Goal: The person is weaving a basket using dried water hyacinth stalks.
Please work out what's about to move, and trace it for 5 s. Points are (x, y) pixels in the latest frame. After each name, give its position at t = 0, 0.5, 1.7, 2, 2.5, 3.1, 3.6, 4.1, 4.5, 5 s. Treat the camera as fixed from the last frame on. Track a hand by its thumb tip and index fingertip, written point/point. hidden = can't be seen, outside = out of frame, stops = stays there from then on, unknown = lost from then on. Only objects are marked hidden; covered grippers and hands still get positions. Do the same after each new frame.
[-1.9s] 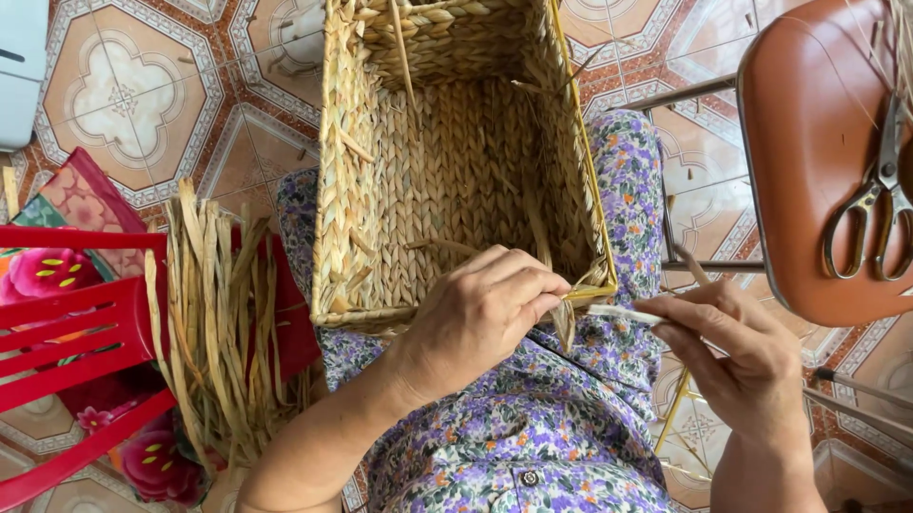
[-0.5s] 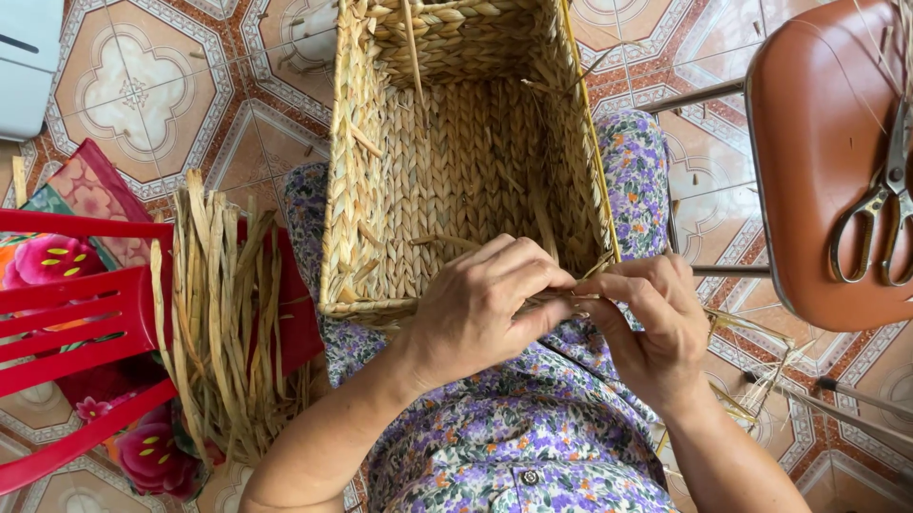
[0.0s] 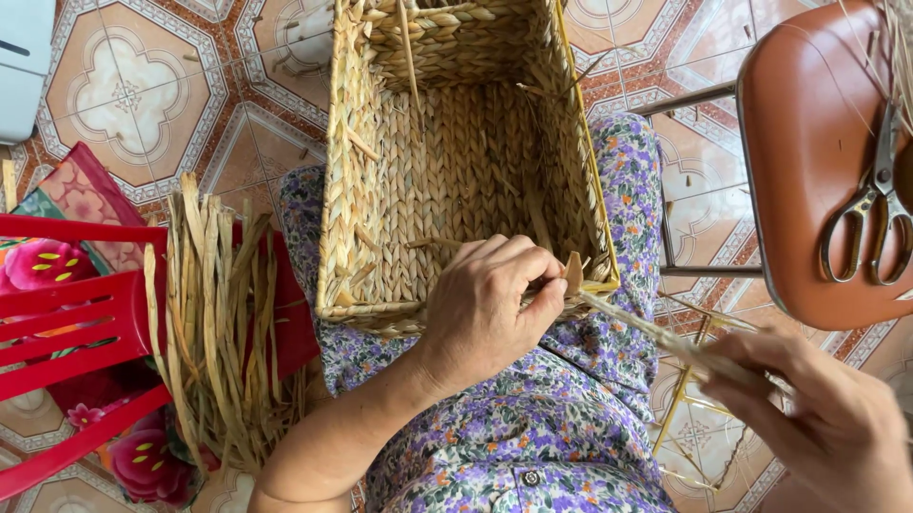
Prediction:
long dried water hyacinth stalk: (699, 356) (791, 298) hidden hidden (687, 96) (749, 126) (696, 90) (694, 91) (680, 90) (671, 91)
left hand: (560, 282)/(546, 285) (574, 278)/(559, 273) (563, 267)/(547, 276) (566, 267)/(548, 271) (567, 273)/(554, 276) (565, 271)/(554, 278) (568, 269)/(553, 268) (576, 293)/(560, 272) (576, 290)/(560, 271) (577, 293)/(558, 264)
right hand: (712, 383)/(725, 342) (805, 373)/(763, 371) unknown

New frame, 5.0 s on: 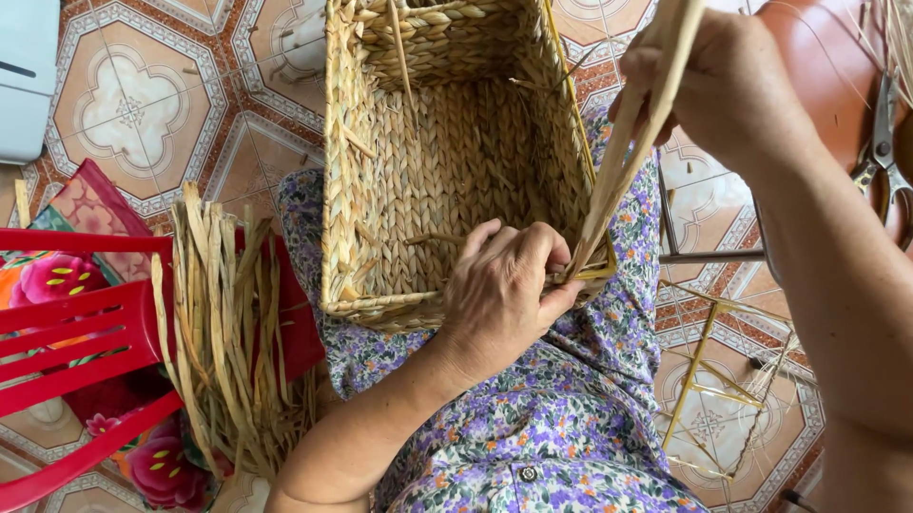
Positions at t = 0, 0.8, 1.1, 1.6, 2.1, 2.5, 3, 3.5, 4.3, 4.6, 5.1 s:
long dried water hyacinth stalk: (663, 78) (606, 73) (592, 67) (626, 54) (569, 81) (524, 130) (549, 146) (627, 386) (603, 443) (639, 399) hidden
left hand: (579, 284)/(558, 256) (578, 288)/(560, 260) (577, 286)/(558, 259) (580, 290)/(558, 259) (565, 271)/(550, 269) (569, 268)/(553, 273) (567, 265)/(550, 270) (565, 265)/(549, 272) (567, 294)/(578, 275) (568, 287)/(581, 274) (570, 266)/(556, 269)
right hand: (627, 59)/(626, 77) (568, 110)/(582, 125) (563, 145)/(578, 150) (566, 189)/(566, 180) (649, 249)/(646, 229) (608, 340)/(615, 329) (597, 320)/(597, 310) (625, 354)/(617, 321) outside/(605, 500) (683, 472)/(671, 452) unknown

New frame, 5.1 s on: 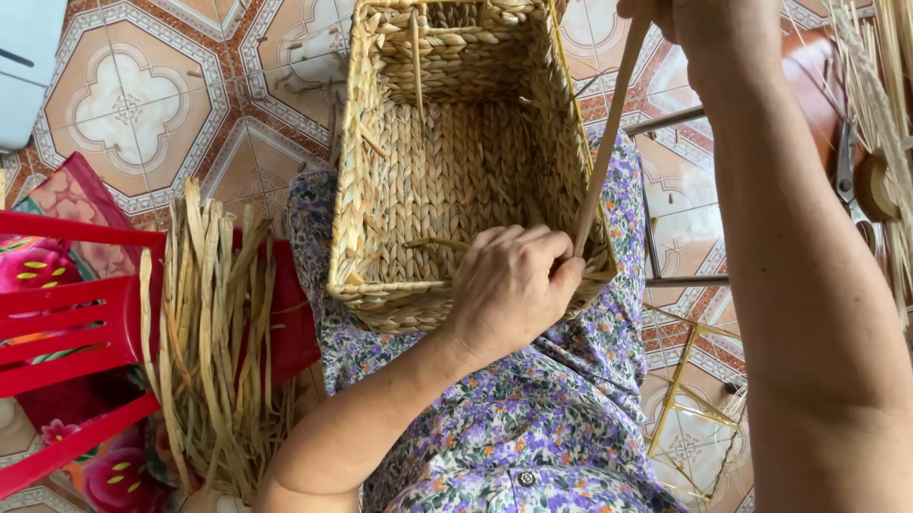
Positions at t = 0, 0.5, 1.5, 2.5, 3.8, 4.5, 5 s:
long dried water hyacinth stalk: hidden hidden (657, 80) (585, 92) (661, 403) (729, 423) (752, 248)
left hand: (576, 258)/(562, 262) (579, 261)/(560, 265) (579, 285)/(563, 266) (577, 283)/(561, 250) (575, 265)/(554, 268) (573, 276)/(564, 274) (590, 279)/(573, 273)

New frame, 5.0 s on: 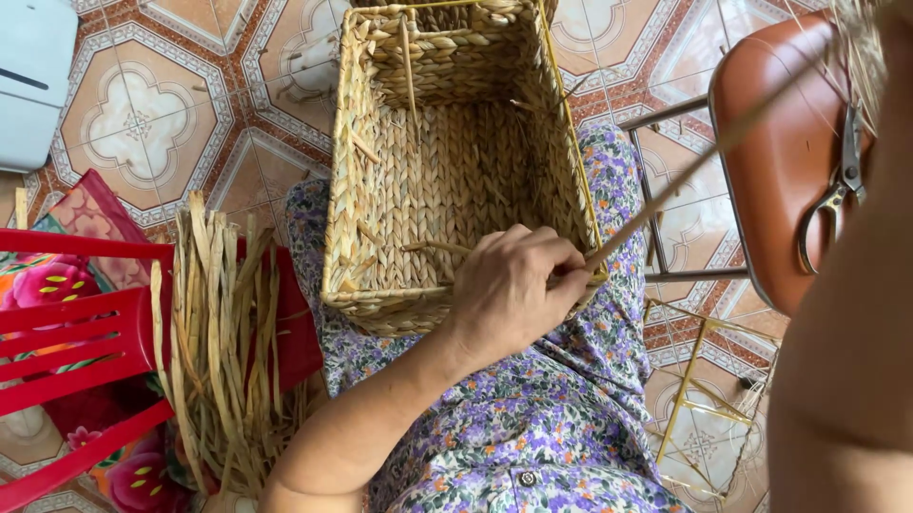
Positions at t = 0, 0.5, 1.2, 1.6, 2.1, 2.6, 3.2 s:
long dried water hyacinth stalk: (751, 248) (768, 95) (682, 73) (693, 63) (679, 61) (641, 55) (604, 75)

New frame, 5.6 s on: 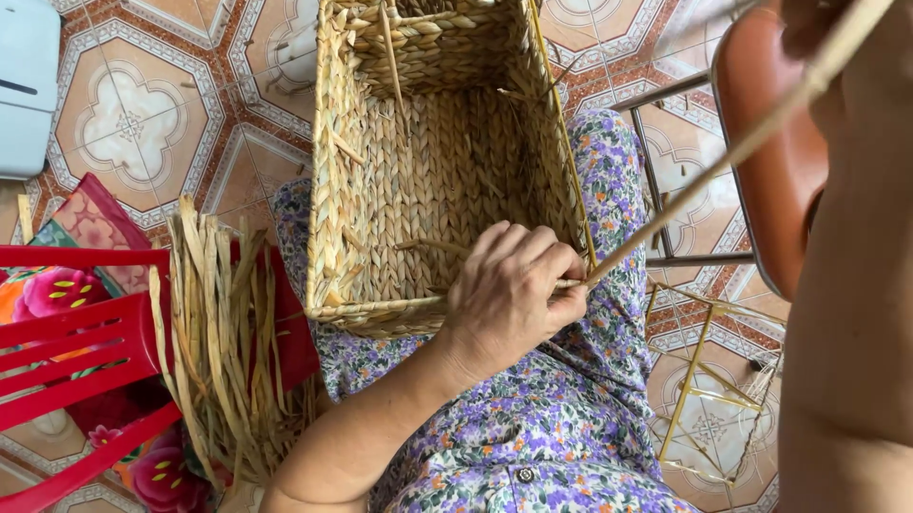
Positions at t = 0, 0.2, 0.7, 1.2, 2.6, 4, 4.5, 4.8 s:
long dried water hyacinth stalk: (799, 97) (815, 123) (716, 101) (626, 77) (624, 399) (833, 164) (806, 98) (804, 94)
right hand: (850, 58)/(816, 89) (720, 53)/(700, 90) (607, 76)/(600, 110) (557, 147)/(554, 156) (580, 318)/(564, 314) outside/(861, 178) (872, 51)/(901, 35) (865, 45)/(868, 27)

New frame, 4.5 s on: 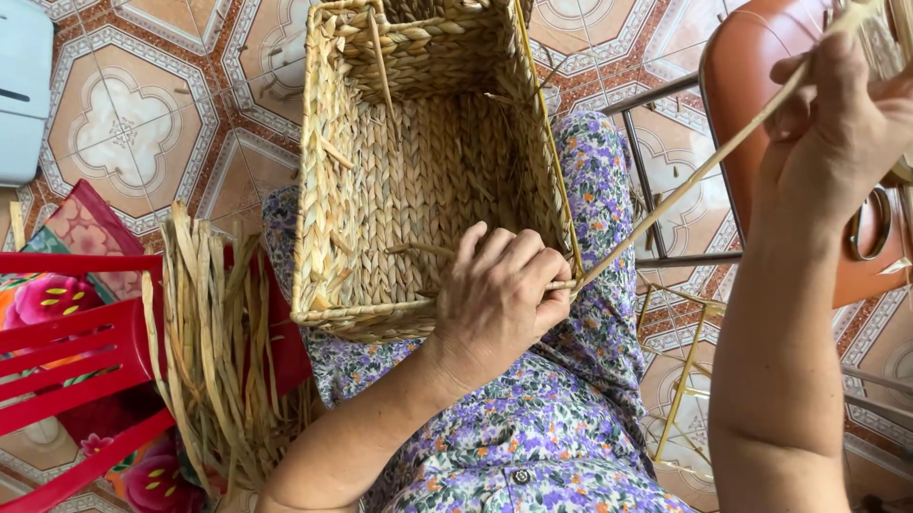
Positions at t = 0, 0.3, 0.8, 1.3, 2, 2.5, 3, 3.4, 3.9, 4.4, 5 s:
rectangular woven basket: (429, 170) (428, 169) (430, 167) (432, 165) (430, 169) (434, 170) (433, 171) (438, 173) (439, 171) (433, 175) (401, 208)
long dried water hyacinth stalk: (785, 93) (783, 89) (778, 77) (754, 83) (608, 129) (585, 96) (733, 412) (682, 416) (793, 365) (739, 98) (531, 45)
left hand: (564, 283)/(552, 280) (564, 285)/(550, 279) (565, 287)/(547, 269) (563, 284)/(550, 270) (588, 308)/(564, 271) (579, 277)/(561, 274) (577, 274)/(557, 277) (572, 277)/(554, 276) (562, 309)/(563, 286) (529, 290)/(516, 280) (408, 290)/(396, 323)
right hand: (847, 46)/(875, 29) (840, 40)/(843, 23) (796, 26)/(746, 88) (641, 141)/(625, 154) (534, 205)/(542, 213) (597, 300)/(598, 292) (701, 396)/(695, 397) (608, 364)/(594, 335) (825, 367)/(755, 368) (747, 98)/(724, 97) (493, 81)/(497, 95)

